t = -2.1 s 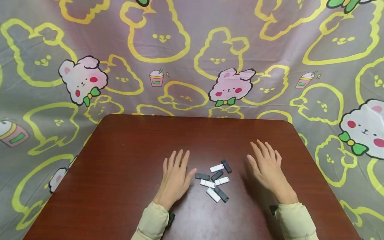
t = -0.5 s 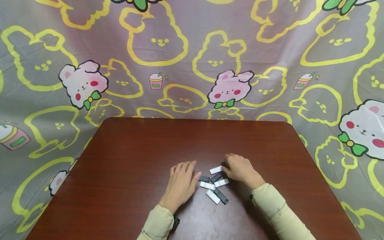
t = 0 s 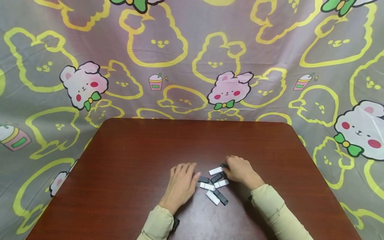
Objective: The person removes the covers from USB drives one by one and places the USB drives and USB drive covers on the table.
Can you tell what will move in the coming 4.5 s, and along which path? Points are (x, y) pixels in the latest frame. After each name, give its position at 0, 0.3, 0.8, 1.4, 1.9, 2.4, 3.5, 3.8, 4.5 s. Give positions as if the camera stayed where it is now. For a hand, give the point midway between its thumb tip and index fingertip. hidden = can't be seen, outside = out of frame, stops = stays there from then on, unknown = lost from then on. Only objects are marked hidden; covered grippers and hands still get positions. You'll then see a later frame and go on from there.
black USB drive: (225, 168) (225, 168) (225, 156) (216, 155) (213, 157) (212, 160) (216, 170) (216, 169) (224, 157)
black USB cover: (223, 165) (223, 165) (220, 153) (211, 152) (207, 155) (207, 158) (202, 160) stops
left hand: (197, 169) (198, 169) (200, 162) (209, 156) (211, 156) (211, 160) (207, 164) stops
right hand: (227, 170) (228, 170) (226, 157) (217, 158) (214, 160) (213, 165) (208, 169) (207, 168) (221, 162)

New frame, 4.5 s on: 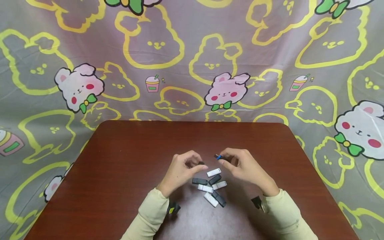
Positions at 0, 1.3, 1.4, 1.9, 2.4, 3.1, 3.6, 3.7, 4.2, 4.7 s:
black USB drive: (221, 158) (245, 139) (246, 139) (248, 142) (249, 148) stops
black USB cover: (202, 163) hidden hidden (201, 166) (201, 166) (201, 165) (200, 165) (200, 165) (196, 160) (192, 153)
left hand: (205, 167) (204, 167) (204, 167) (204, 169) (204, 169) (203, 169) (202, 168) (202, 168) (197, 161) (193, 155)
right hand: (219, 163) (246, 141) (247, 142) (249, 144) (250, 149) (251, 152) (252, 152) (253, 151) (255, 146) (251, 137)

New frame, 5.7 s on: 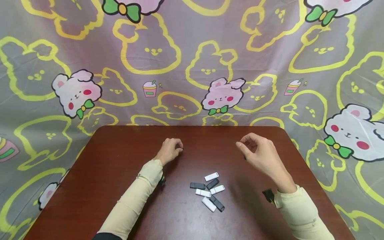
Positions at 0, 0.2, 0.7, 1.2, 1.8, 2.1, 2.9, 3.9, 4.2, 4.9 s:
left hand: (182, 149) (181, 149) (179, 149) (179, 148) (176, 148) (176, 157) (180, 174) stops
right hand: (239, 146) (237, 149) (234, 155) (235, 156) (232, 152) (227, 151) (213, 159) (206, 177) stops

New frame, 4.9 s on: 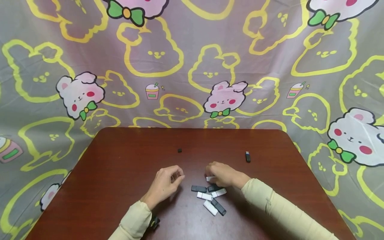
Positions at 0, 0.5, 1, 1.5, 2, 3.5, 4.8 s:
white USB drive: (212, 179) (210, 170) (213, 164) (210, 164) (206, 166) stops
white USB cover: (208, 179) (207, 168) (208, 159) (207, 156) (205, 158) (198, 166) (197, 159)
left hand: (183, 178) (187, 175) (194, 172) (200, 172) (204, 164) (201, 170) (202, 164)
right hand: (208, 179) (208, 171) (207, 161) (206, 160) (203, 162) (201, 174) (202, 169)

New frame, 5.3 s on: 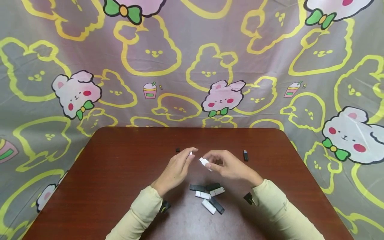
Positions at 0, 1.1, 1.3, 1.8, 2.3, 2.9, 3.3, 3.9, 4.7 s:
white USB drive: (206, 163) (225, 138) (226, 137) (231, 136) (235, 138) (238, 144) (239, 149) (239, 154) (240, 155)
white USB cover: (191, 153) hidden hidden hidden hidden hidden hidden (189, 165) (190, 164)
left hand: (197, 154) (193, 162) (194, 164) (193, 166) (193, 166) (195, 167) (195, 168) (194, 167) (193, 165)
right hand: (204, 165) (224, 140) (226, 138) (232, 136) (235, 139) (239, 146) (240, 151) (240, 156) (242, 155)

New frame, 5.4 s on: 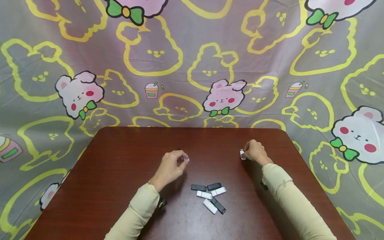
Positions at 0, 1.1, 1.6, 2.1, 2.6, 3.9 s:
white USB cover: (186, 159) (185, 142) (185, 145) (184, 148) stops
left hand: (187, 162) (185, 143) (186, 146) (184, 148) (185, 149) (175, 155)
right hand: (243, 155) (230, 141) (222, 150) (219, 156) (220, 158) (212, 173)

